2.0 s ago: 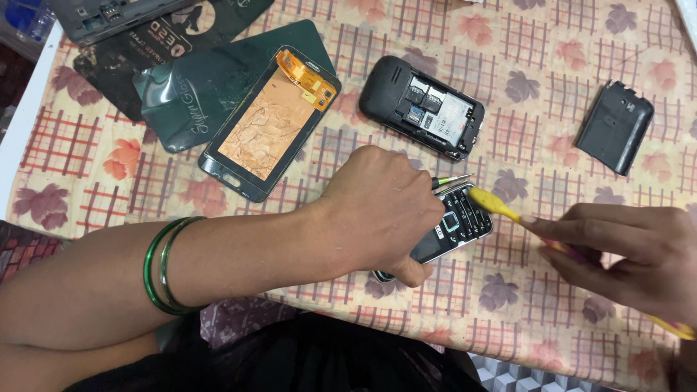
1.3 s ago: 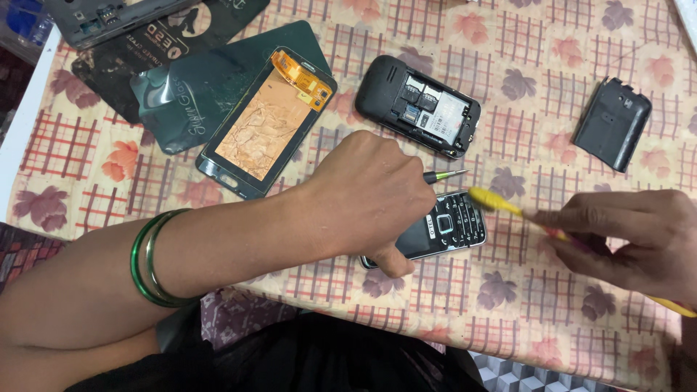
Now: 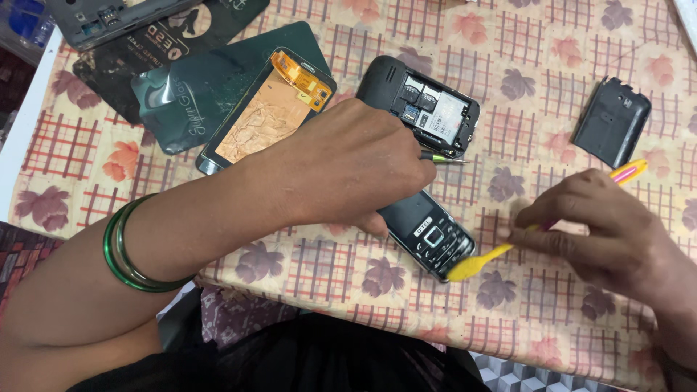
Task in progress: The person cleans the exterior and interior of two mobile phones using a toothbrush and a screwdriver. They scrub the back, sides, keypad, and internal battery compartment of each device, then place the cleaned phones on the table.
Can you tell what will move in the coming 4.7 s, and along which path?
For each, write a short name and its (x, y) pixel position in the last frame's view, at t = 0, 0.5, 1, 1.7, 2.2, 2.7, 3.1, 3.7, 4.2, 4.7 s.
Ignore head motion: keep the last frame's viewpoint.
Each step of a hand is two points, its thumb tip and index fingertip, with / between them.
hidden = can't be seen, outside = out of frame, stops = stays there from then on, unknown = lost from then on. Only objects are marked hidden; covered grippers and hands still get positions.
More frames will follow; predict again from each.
yellow and pink toothbrush: (544, 223) (556, 221) (556, 213) (556, 200) (522, 255) (512, 252) (519, 248) (529, 276) (525, 275) (538, 264)
left hand: (372, 226)/(381, 182) (376, 214)/(385, 183) (380, 213)/(393, 183) (372, 223)/(393, 180) (379, 259)/(390, 187) (381, 257)/(393, 188) (379, 257)/(388, 190) (375, 261)/(396, 194) (373, 255)/(390, 194) (380, 236)/(402, 188)
right hand: (536, 238)/(523, 233) (526, 243)/(512, 236) (530, 234)/(530, 229) (569, 199)/(550, 190) (493, 269)/(485, 231) (479, 278)/(482, 238) (480, 270)/(487, 228) (489, 280)/(482, 259) (482, 283)/(480, 256) (519, 278)/(504, 236)

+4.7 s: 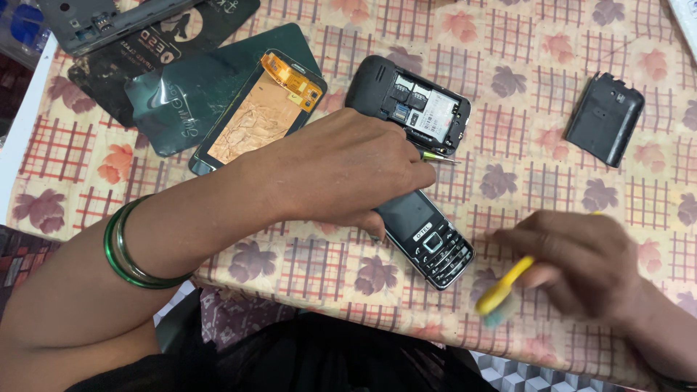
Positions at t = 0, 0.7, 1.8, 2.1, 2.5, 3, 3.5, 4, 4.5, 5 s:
yellow and pink toothbrush: (530, 261) (523, 278) (522, 270) (518, 268) (507, 275) (509, 275) (536, 228) (518, 249) (531, 249) (519, 258)
left hand: (373, 235)/(395, 187) (374, 228)/(403, 193) (377, 219)/(418, 192) (375, 219)/(418, 192) (375, 218)/(421, 192) (382, 221)/(432, 193) (376, 223)/(389, 164) (388, 237)/(401, 163) (388, 238)/(422, 176) (388, 240)/(421, 175)
right hand: (512, 275)/(498, 233) (476, 333)/(468, 269) (472, 331)/(462, 259) (470, 335)/(460, 261) (471, 344)/(451, 264) (457, 341)/(442, 267) (492, 244)/(494, 225) (492, 270)/(484, 247) (501, 273)/(499, 262) (500, 273)/(502, 258)

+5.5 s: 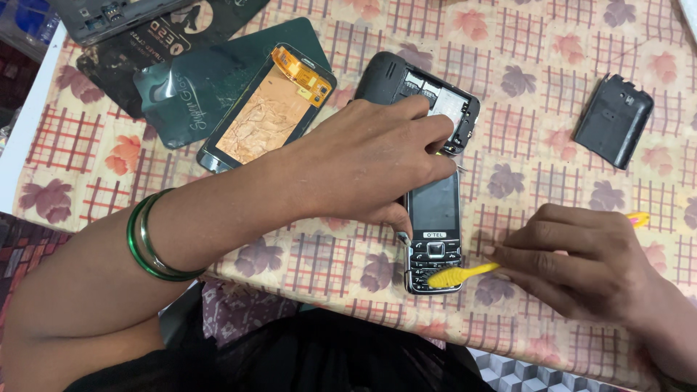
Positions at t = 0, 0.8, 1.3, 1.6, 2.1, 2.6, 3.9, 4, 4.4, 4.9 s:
yellow and pink toothbrush: (534, 255) (607, 240) (581, 232) (579, 236) (582, 234) (579, 234) (534, 289) stops
left hand: (396, 236)/(429, 174) (407, 298)/(462, 274) (408, 294)/(457, 274) (404, 296)/(450, 276) (405, 299)/(454, 277) (410, 303)/(452, 279) (403, 282)/(430, 242) stops
right hand: (507, 276)/(508, 256) (539, 213)/(541, 207) (522, 219)/(525, 207) (518, 222)/(519, 210) (518, 219)/(523, 209) (519, 218)/(523, 209) (506, 303)/(477, 268) (500, 309)/(473, 264) (489, 307)/(472, 274) (489, 300)/(478, 273)

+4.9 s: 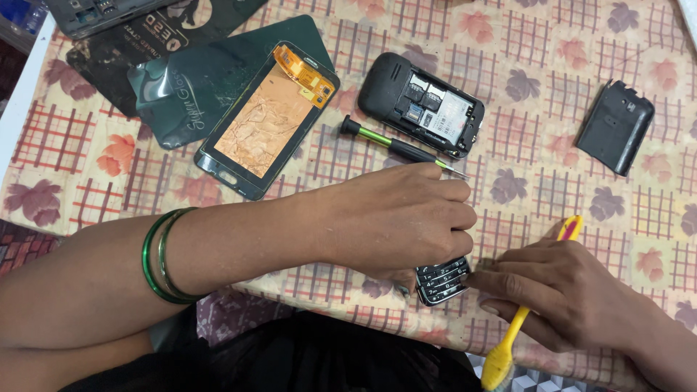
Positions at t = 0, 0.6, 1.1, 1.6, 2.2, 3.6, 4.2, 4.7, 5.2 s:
yellow and pink toothbrush: (531, 296) (533, 302) (529, 300) (543, 296) (532, 246) (563, 273) (558, 228) (567, 227) (556, 298)
black keypad phone with silver trim: (430, 241) (433, 244) (432, 244) (434, 246) (430, 246) (447, 240) (448, 241) (440, 247) (436, 248)
left hand: (402, 285)/(430, 250) (402, 280)/(429, 254) (405, 294)/(432, 252) (399, 290)/(429, 231) (395, 227)/(443, 196) (408, 247)/(380, 216) (401, 246)/(391, 221) (379, 246)/(385, 221) (380, 247)/(389, 226)
right hand: (491, 307)/(480, 281) (489, 310)/(482, 287) (485, 307)/(476, 286) (510, 303)/(499, 274) (504, 248)/(500, 233) (496, 269)/(510, 237) (545, 218)/(549, 197) (549, 237)/(546, 225) (481, 280)/(503, 260)

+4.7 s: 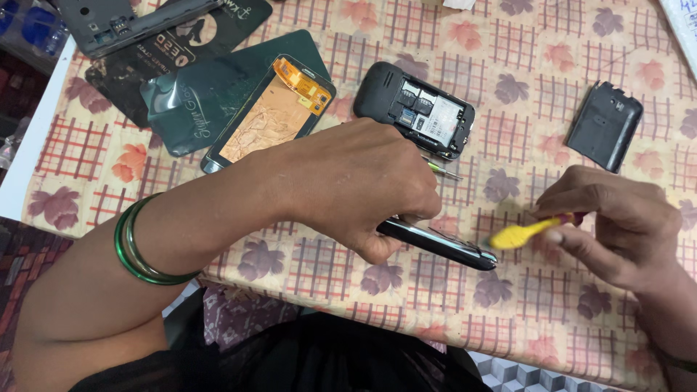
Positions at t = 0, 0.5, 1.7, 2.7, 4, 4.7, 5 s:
yellow and pink toothbrush: (561, 220) (551, 289) (546, 293) (542, 299) (541, 285) (545, 290) (544, 289)
black keypad phone with silver trim: (433, 242) (431, 244) (428, 249) (425, 237) stops
left hand: (374, 243)/(379, 218) (377, 244)/(383, 223) (389, 253)/(419, 232) (385, 256)/(424, 218) (408, 247)/(451, 221) (389, 282)/(466, 237) (394, 293)/(460, 236)
right hand: (543, 231)/(541, 219) (477, 274)/(497, 254) (465, 296)/(496, 257) (476, 282)/(488, 268) (467, 260)/(479, 254) (476, 268)/(482, 256) (477, 266)/(480, 255)

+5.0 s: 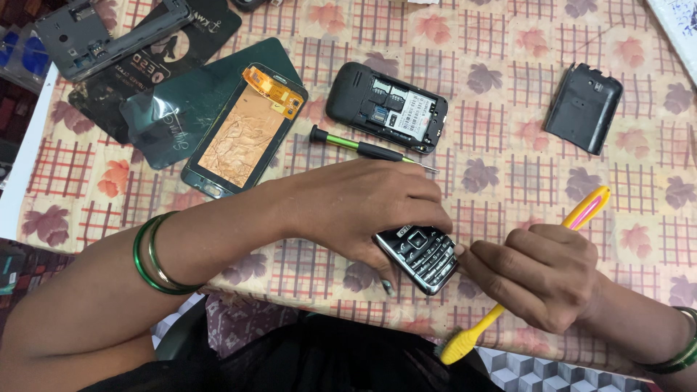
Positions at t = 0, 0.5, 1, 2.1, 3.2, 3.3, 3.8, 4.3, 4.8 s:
yellow and pink toothbrush: (528, 280) (526, 291) (531, 275) (634, 226) (506, 191) (502, 186) (525, 197) (523, 190) (497, 226)
black keypad phone with silver trim: (405, 232) (410, 232) (424, 234) (418, 212) (408, 217) (408, 217) (408, 217) (410, 220) (427, 229)
left hand: (382, 294)/(442, 233) (395, 261)/(439, 226) (410, 234)/(423, 226) (383, 242)/(420, 186) (365, 168)/(370, 162) (362, 168)/(367, 162) (384, 237)/(375, 184) (357, 260)/(389, 181) (371, 270)/(398, 194)
right hand: (462, 262)/(462, 251) (457, 270)/(465, 262) (464, 259)/(490, 246) (681, 241)/(629, 227) (546, 205)/(530, 186) (631, 210)/(559, 181) (518, 210)/(505, 188) (501, 200)/(505, 183) (493, 221)/(479, 201)

